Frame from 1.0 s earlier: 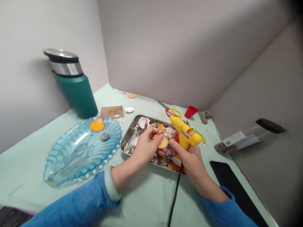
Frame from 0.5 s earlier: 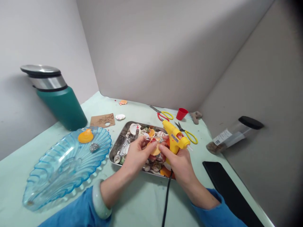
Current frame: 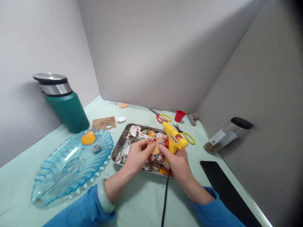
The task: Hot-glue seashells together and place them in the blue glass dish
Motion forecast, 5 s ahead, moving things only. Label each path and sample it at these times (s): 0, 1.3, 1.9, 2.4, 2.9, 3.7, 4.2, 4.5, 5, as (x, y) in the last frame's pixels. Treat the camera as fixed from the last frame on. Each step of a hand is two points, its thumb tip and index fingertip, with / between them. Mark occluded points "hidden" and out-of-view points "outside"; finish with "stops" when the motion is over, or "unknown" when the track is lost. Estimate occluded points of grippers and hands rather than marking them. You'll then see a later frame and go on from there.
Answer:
yellow hot glue gun: (173, 139) (160, 148) stops
orange scallop shell with a red bead: (156, 149) (146, 144) (146, 144) stops
left hand: (159, 142)/(154, 150) (148, 136)/(148, 141) (148, 136)/(148, 143) stops
right hand: (158, 143)/(163, 139) (155, 154)/(154, 150) (155, 155)/(154, 151) (154, 154)/(154, 154) (155, 155)/(156, 157) (155, 155)/(155, 156) (155, 156)/(154, 156) stops

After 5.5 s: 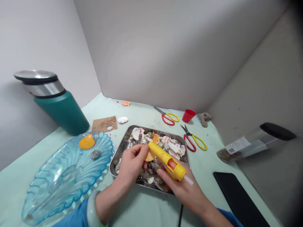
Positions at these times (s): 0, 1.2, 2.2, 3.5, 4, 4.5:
orange scallop shell with a red bead: (149, 156) (149, 155) (148, 155) (147, 154) (146, 150) (146, 149)
left hand: (153, 145)/(151, 151) (151, 144)/(150, 152) (151, 143)/(151, 152) (149, 143)/(149, 151) (147, 139)/(149, 149) (146, 139)/(149, 148)

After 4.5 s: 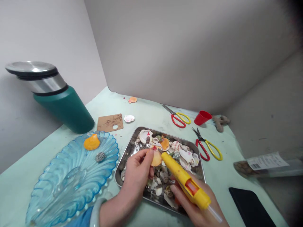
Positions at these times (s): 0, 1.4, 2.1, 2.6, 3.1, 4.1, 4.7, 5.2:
yellow hot glue gun: (184, 179) (186, 175) (180, 171) (175, 173) (172, 157) stops
orange scallop shell with a red bead: (156, 158) (159, 162) (157, 159) (163, 170) (162, 172) (161, 169) stops
left hand: (157, 148)/(158, 156) (161, 151)/(162, 160) (158, 150)/(159, 156) (167, 160)/(166, 166) (165, 159)/(164, 157) (164, 156)/(166, 159) (162, 155)/(165, 161) (163, 155)/(165, 162)
right hand: (173, 184)/(171, 182) (175, 182)/(173, 179) (178, 180)/(177, 173) (184, 172)/(181, 164) (173, 168)/(174, 178) (172, 167)/(170, 174) (171, 168)/(170, 177) (170, 168)/(169, 174)

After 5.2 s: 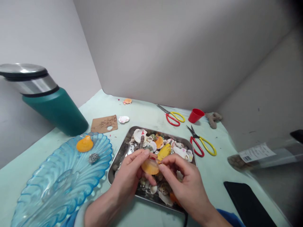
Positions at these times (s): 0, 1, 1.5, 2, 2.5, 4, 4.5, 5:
orange scallop shell with a red bead: (151, 166) (151, 167) (151, 169) (150, 165) (150, 165) (160, 163) (157, 164) (153, 164)
left hand: (154, 150)/(157, 158) (161, 158)/(157, 163) (162, 160)/(156, 165) (162, 162)/(160, 162) (161, 164)/(159, 164) (160, 169)/(168, 159) (165, 175)/(157, 149) (162, 167)/(157, 163)
right hand: (161, 164)/(161, 170) (162, 163)/(162, 171) (163, 164)/(163, 173) (164, 164)/(165, 173) (165, 165)/(164, 175) (170, 162)/(168, 160) (167, 168)/(168, 175) (169, 163)/(166, 171)

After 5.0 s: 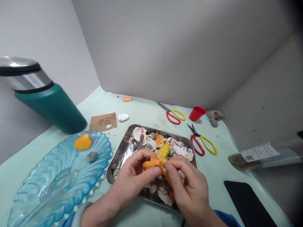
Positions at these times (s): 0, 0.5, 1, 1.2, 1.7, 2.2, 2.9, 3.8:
orange scallop shell with a red bead: (152, 164) (151, 167) (150, 168) (153, 167) (157, 171) (156, 167) stops
left hand: (161, 167)/(156, 163) (162, 168)/(156, 167) (162, 169)/(157, 170) (161, 166)/(162, 155) (154, 159)/(152, 166) (153, 156)/(155, 150) (154, 159)/(158, 157) (156, 157)/(157, 160)
right hand: (169, 164)/(165, 172) (168, 167)/(166, 177) (168, 167)/(165, 178) (170, 166)/(164, 175) (167, 166)/(165, 167) (168, 165)/(165, 170) (168, 162)/(165, 165) (166, 162)/(164, 167)

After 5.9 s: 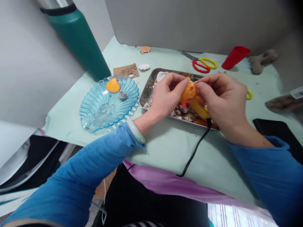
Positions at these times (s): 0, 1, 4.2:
orange scallop shell with a red bead: (188, 92) (192, 83) (211, 74)
left hand: (187, 80)/(186, 84) (188, 70)/(189, 74) unknown
right hand: (198, 85)/(196, 85) (200, 78)/(198, 83) (222, 63)/(219, 73)

